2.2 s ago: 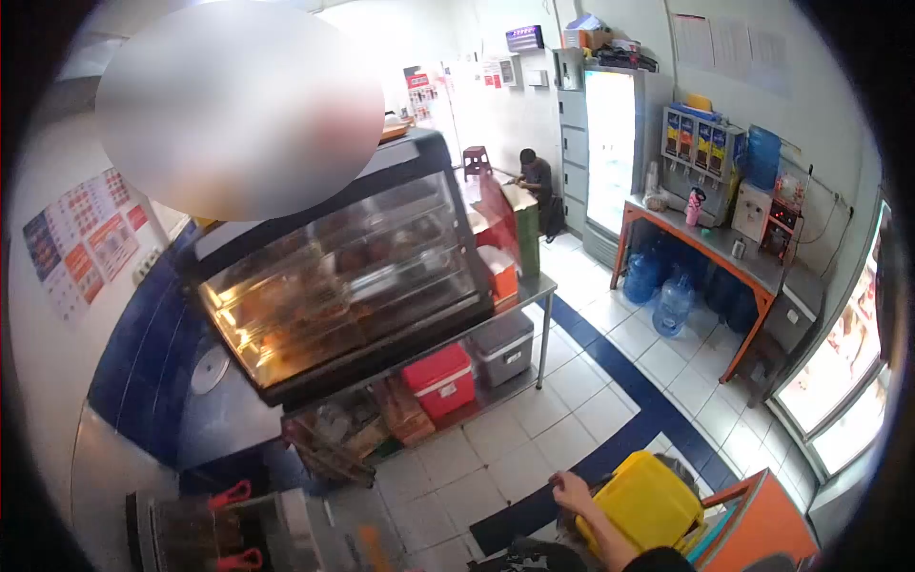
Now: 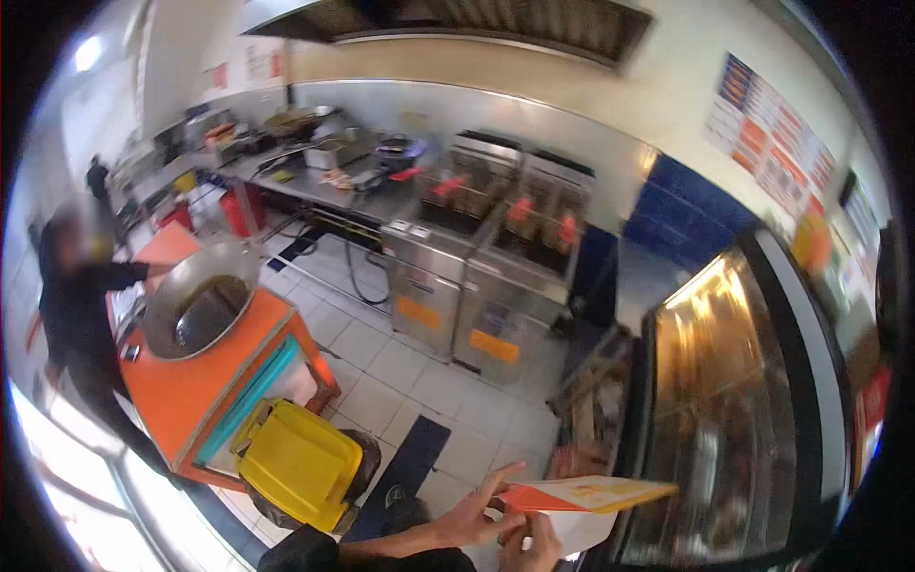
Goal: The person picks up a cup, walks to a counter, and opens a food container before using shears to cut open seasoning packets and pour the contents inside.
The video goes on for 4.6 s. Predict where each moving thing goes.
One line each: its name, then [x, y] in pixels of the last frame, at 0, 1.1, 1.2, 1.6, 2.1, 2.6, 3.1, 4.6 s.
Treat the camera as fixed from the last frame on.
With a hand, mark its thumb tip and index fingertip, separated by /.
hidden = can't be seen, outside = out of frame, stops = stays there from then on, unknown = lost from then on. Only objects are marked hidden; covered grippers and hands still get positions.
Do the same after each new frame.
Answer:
white and orange paper food box: hidden [315, 221] [305, 204] [305, 182] [303, 180] [304, 146] stops
white and orange paper food box: [579, 512] [336, 196] [337, 189] [318, 172] [318, 180] [317, 170] stops
left hand: [514, 502]/[523, 485] [307, 223]/[304, 228] [297, 201]/[294, 209] [294, 177]/[291, 184] [289, 178]/[293, 187] [302, 141]/[304, 143] [327, 153]/[334, 150] [332, 163]/[332, 163]
right hand: [523, 523]/[528, 513] [345, 207]/[345, 207] [337, 196]/[337, 196] [311, 177]/[313, 177] [300, 186]/[302, 188] [343, 175]/[348, 172] [346, 171]/[354, 169] [337, 176]/[336, 178]

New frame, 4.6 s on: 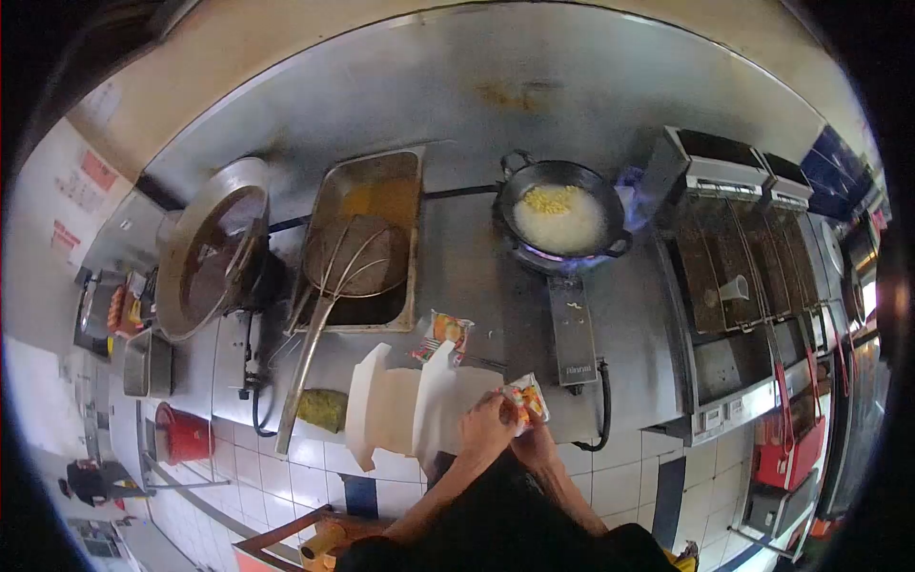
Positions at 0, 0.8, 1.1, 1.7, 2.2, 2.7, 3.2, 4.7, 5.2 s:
instant noodle wrapper: [445, 336] [445, 336] [427, 350] [439, 343] [450, 333] [474, 345] [486, 351] [475, 339] [475, 339]
foil seasoning packets: hidden [377, 416] [364, 433] [404, 467] [387, 460] [460, 405] [466, 391] [370, 447] [240, 549]
metal fork: [483, 362] [483, 362] [479, 355] hidden hidden [513, 340] [526, 338] hidden hidden
left hand: [516, 408]/[506, 400] [377, 432]/[367, 432] [352, 425]/[347, 428] [396, 440]/[390, 439] [370, 429]/[365, 431] [456, 370]/[451, 368] [473, 358]/[465, 357] [348, 441]/[345, 450] [237, 559]/[221, 539]
right hand: [527, 402]/[513, 396] [448, 339]/[453, 339] [424, 354]/[432, 347] [423, 347]/[430, 356] [441, 354]/[445, 348] [482, 349]/[484, 348] [493, 356]/[496, 360] [382, 432]/[394, 420] [236, 530]/[238, 528]

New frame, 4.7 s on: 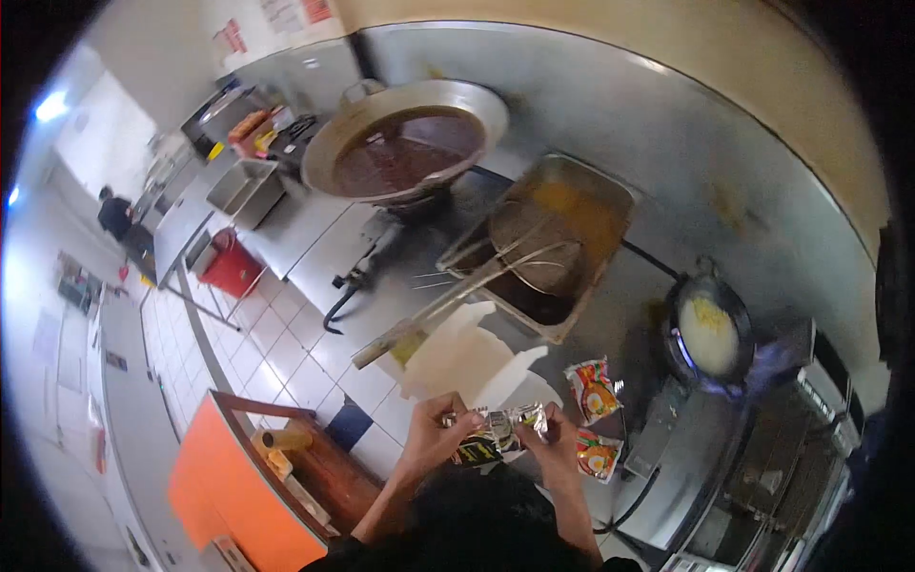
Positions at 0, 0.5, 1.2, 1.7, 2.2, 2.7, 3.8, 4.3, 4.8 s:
foil seasoning packets: [493, 432] [251, 431] [188, 338] [177, 295] [160, 311] [195, 259] [174, 251] [201, 238] hidden
left hand: [477, 415]/[464, 419] [241, 439]/[237, 409] [183, 335]/[184, 325] [168, 293]/[174, 295] [152, 306]/[155, 303] [193, 253]/[198, 259] [158, 256]/[164, 256] [179, 222]/[184, 224] unknown
right hand: [513, 425]/[531, 422] [262, 412]/[264, 410] [195, 334]/[195, 333] [176, 290]/[187, 288] [160, 306]/[166, 306] [194, 252]/[199, 257] [173, 248]/[177, 253] [195, 241]/[198, 245] unknown

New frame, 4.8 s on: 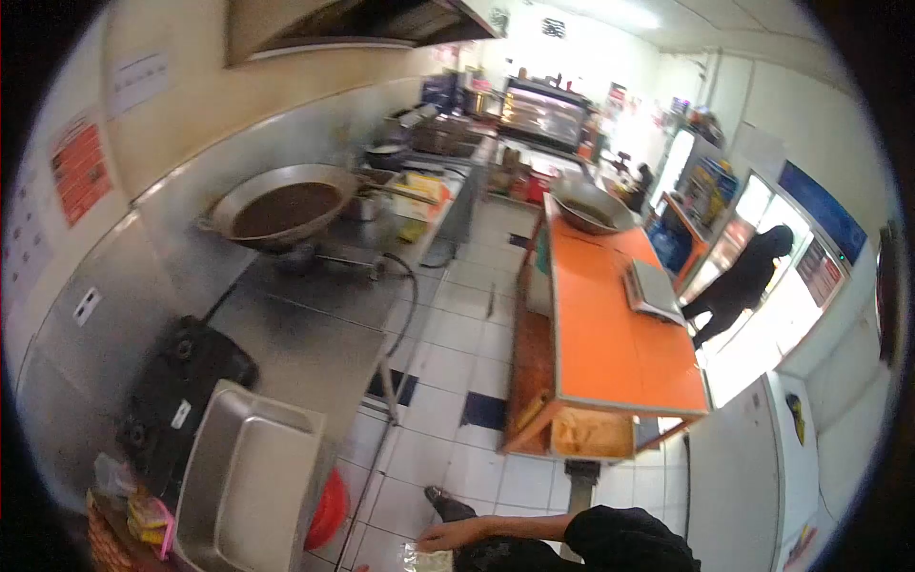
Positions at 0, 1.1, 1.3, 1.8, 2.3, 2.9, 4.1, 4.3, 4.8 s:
foil seasoning packets: hidden [508, 315] [503, 270] [525, 202] [517, 157] [502, 136] [565, 142] [585, 151] [625, 169]

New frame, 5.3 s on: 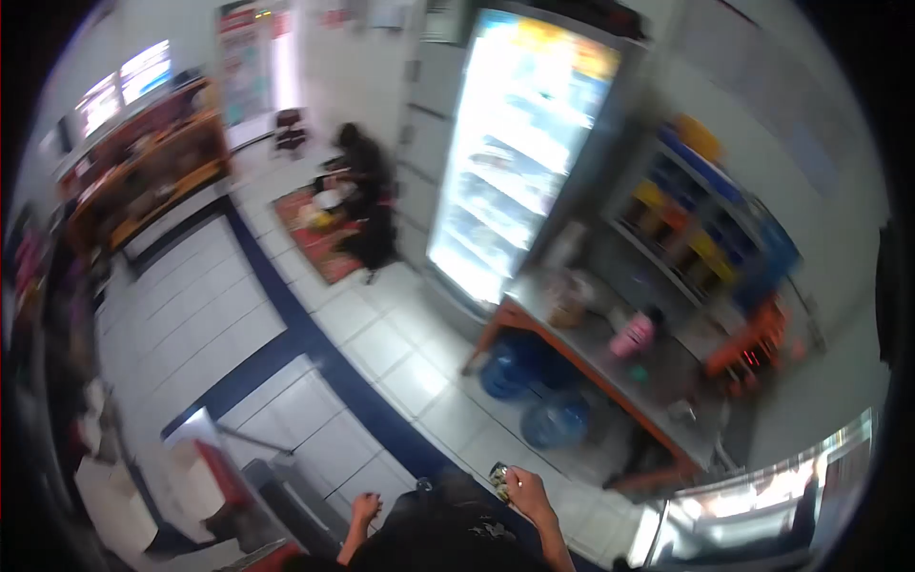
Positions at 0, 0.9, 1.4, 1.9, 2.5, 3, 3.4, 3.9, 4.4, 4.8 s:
foil seasoning packets: [500, 480] [160, 264] [122, 215] [90, 210] [71, 211] [58, 218] [55, 219] [44, 231] [44, 234] [57, 236]
black-handled scissors: hidden hidden hidden hidden [36, 284] [36, 284] [34, 284] [36, 260] [47, 237] [60, 230]

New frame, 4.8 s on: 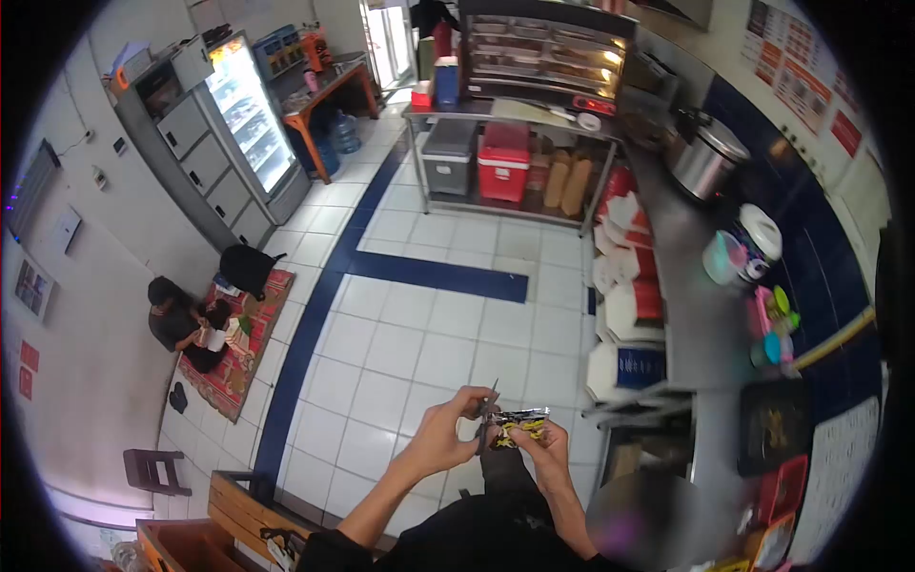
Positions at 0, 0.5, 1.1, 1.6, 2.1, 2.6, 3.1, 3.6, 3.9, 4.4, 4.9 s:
foil seasoning packets: [516, 428] [394, 190] [342, 109] [352, 74] [382, 55] [430, 37] [481, 33] [529, 38] [547, 41] [577, 39] [593, 49]
black-handled scissors: [486, 415] [364, 209] [325, 116] [340, 75] [376, 56] [425, 36] [478, 33] [525, 37] [543, 41] [574, 40] [590, 48]
left hand: [494, 427]/[489, 397] [352, 205]/[364, 188] [314, 113]/[324, 106] [336, 73]/[344, 66] [373, 52]/[382, 50] [422, 33]/[430, 32] [476, 30]/[482, 30] [525, 34]/[529, 35] [543, 37]/[547, 38] [574, 37]/[577, 38] [591, 45]/[593, 47]
right hand: [515, 428]/[518, 420] [392, 190]/[394, 189] [340, 109]/[342, 109] [351, 73]/[352, 74] [382, 54]/[383, 55] [429, 36]/[430, 37] [481, 33]/[482, 34] [529, 37]/[529, 39] [547, 40]/[548, 42] [576, 37]/[577, 40] [593, 48]/[593, 50]

